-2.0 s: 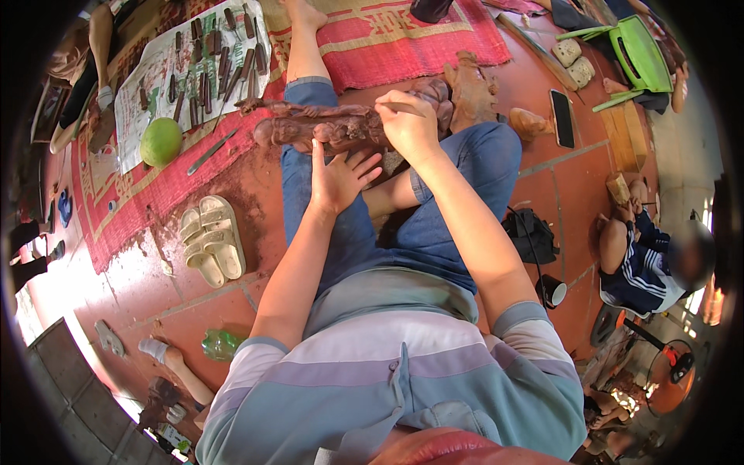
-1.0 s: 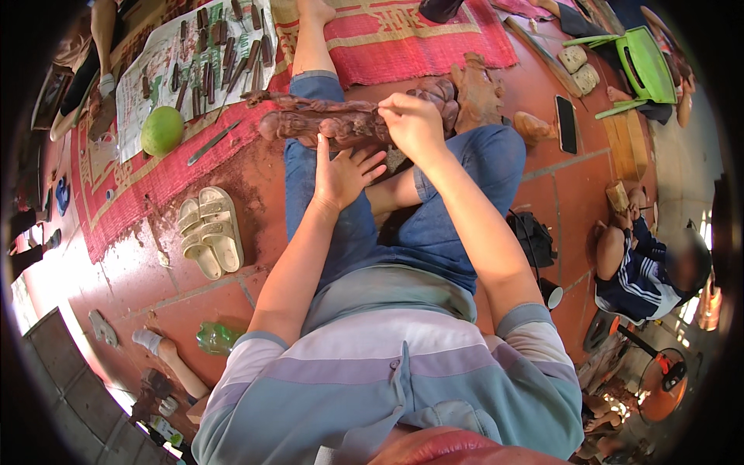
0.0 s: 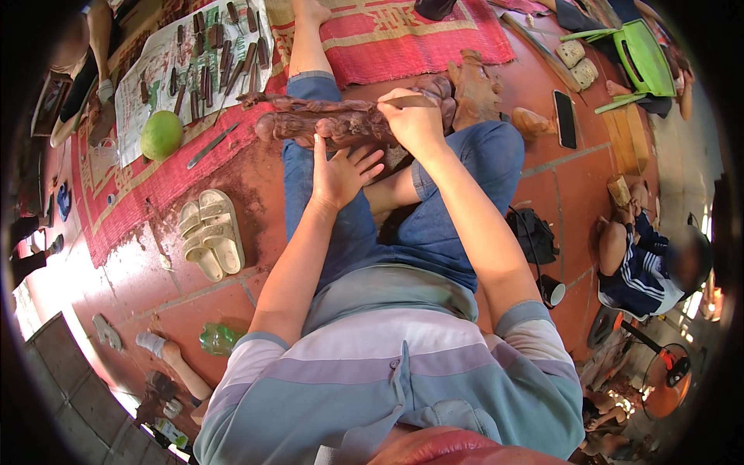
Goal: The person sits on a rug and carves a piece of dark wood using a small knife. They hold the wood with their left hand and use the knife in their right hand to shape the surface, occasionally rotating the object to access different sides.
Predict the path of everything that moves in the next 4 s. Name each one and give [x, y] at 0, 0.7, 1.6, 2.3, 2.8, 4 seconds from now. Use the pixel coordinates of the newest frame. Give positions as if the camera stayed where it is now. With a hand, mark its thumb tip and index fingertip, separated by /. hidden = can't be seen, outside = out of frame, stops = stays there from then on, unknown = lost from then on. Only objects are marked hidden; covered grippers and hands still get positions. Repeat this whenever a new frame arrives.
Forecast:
dark carved wooden statue: [357, 121] [358, 121] [356, 123] [358, 122] [355, 125] [382, 117]
small carving knife: [407, 102] [392, 110] [386, 107] [387, 107] [387, 105] [472, 92]
left hand: [315, 134]/[360, 135] [315, 135]/[360, 136] [314, 135]/[360, 136] [316, 134]/[362, 136] [314, 135]/[360, 136] [388, 120]/[381, 98]
right hand: [382, 106]/[384, 101] [381, 108]/[384, 104] [378, 109]/[379, 104] [380, 104]/[383, 102] [376, 102]/[378, 99] [445, 84]/[442, 83]

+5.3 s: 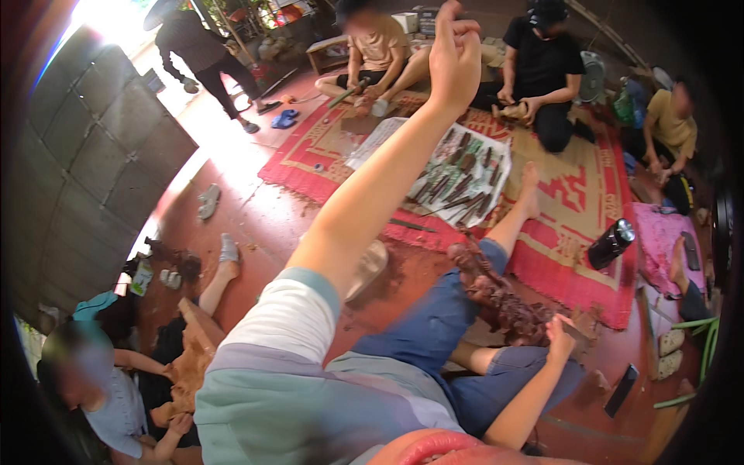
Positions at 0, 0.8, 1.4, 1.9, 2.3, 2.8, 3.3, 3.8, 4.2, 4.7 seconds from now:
dark carved wooden statue: [507, 305] [507, 305] [507, 305] [507, 305] [507, 305] [503, 303] [502, 305] [497, 303] [492, 297] [497, 293]
small carving knife: [574, 332] [575, 335] [574, 334] [573, 334] [572, 332] [548, 336] [550, 331] [544, 325] [540, 317] [534, 308]
left hand: [488, 74]/[478, 49] [470, 366]/[469, 364] [470, 366]/[469, 365] [469, 367]/[468, 365] [485, 300]/[493, 289] [472, 282]/[459, 263] [469, 259]/[457, 248] [466, 275]/[457, 257] [465, 275]/[455, 260] [474, 280]/[459, 260]
right hand: [551, 316]/[552, 314] [555, 317]/[556, 316] [555, 318]/[555, 317] [553, 318]/[553, 317] [555, 318]/[556, 316] [537, 315]/[538, 311] [548, 320]/[548, 316] [529, 310]/[533, 309] [518, 303]/[519, 301] [519, 300]/[522, 299]

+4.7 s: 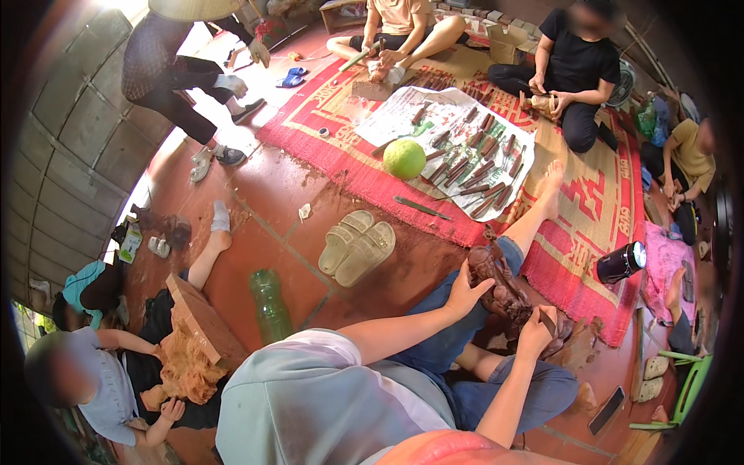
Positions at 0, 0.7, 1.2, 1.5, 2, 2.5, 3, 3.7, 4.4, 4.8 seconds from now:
small carving knife: [548, 322] [557, 317] [549, 320] [535, 318] [526, 313] [540, 320] [544, 319] [546, 322] [550, 320] [557, 323]
left hand: [492, 282]/[477, 257] [493, 281]/[478, 254] [492, 283]/[478, 256] [483, 280]/[472, 257] [480, 278]/[470, 252] [491, 283]/[479, 256] [486, 282]/[479, 273] [460, 327]/outside [360, 351]/outside [376, 341]/outside

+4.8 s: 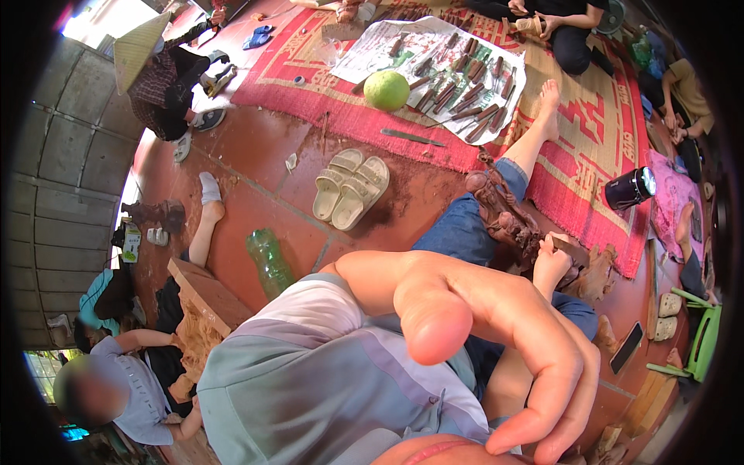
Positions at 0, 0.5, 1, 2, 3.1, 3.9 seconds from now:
dark carved wooden statue: [514, 224] [514, 224] [514, 224] [514, 224] [575, 223] [576, 227]
small carving knife: [568, 249] [563, 247] [566, 251] [563, 252] [568, 270] [576, 279]
left hand: [328, 293]/[495, 447] [413, 303]/[526, 461] [367, 291]/outside [489, 200]/[499, 196] [490, 206]/[482, 189] [489, 205]/[482, 190]

